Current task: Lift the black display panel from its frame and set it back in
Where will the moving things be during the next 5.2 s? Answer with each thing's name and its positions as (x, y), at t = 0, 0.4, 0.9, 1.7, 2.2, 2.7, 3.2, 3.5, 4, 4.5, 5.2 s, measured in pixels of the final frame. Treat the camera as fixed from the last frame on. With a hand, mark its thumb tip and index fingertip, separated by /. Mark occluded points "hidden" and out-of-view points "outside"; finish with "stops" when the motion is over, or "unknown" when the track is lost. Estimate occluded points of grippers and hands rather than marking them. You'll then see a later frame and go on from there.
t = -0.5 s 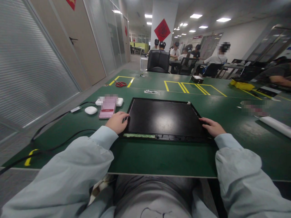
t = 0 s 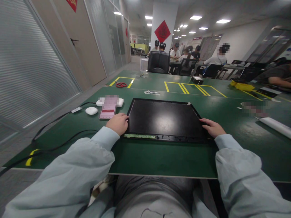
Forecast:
left hand: (126, 120)/(129, 118) (125, 120)/(130, 120) (126, 121)/(131, 121) (128, 119)/(129, 106) (131, 118)/(131, 112) stops

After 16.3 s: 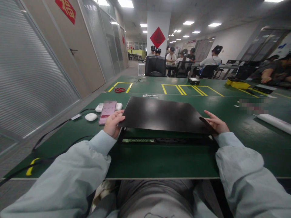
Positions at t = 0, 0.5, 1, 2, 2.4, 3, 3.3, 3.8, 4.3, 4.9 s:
black display panel: (161, 114) (156, 112) (156, 113) (161, 116) (163, 117) stops
left hand: (126, 117)/(123, 111) (117, 114)/(117, 106) (118, 114)/(118, 107) (127, 120)/(123, 112) (129, 121)/(125, 113) (131, 120)/(126, 114) stops
right hand: (205, 120)/(204, 111) (207, 123)/(205, 110) (206, 121)/(204, 112) (209, 120)/(210, 115) (209, 120)/(210, 116) (209, 120)/(209, 117) (209, 120)/(209, 117) (210, 120)/(209, 117) (209, 120)/(209, 117) (206, 121)/(206, 118)

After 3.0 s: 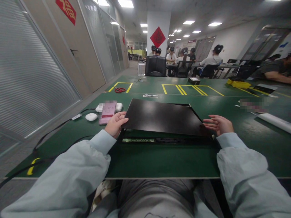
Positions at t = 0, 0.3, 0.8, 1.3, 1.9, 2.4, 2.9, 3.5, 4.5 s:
right hand: (209, 120)/(210, 116) (210, 120)/(210, 116) (211, 120)/(210, 116) (210, 120)/(209, 117) (207, 121)/(206, 118) (207, 121)/(207, 118) (202, 125)/(201, 121) (201, 125)/(200, 121) (200, 125)/(197, 122)

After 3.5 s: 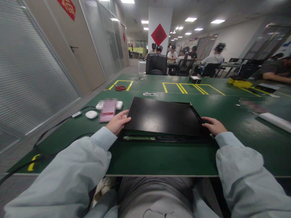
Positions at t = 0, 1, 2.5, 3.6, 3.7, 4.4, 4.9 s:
left hand: (132, 120)/(130, 111) (131, 119)/(130, 111) (137, 130)/(138, 120) (135, 135)/(139, 130) (135, 135)/(139, 130) (135, 128)/(137, 123) (131, 124)/(131, 117)
right hand: (201, 124)/(200, 120) (200, 124)/(197, 121) (197, 126)/(196, 119) (196, 136)/(192, 121) (196, 136)/(192, 121) (196, 124)/(196, 120) (202, 127)/(197, 120)

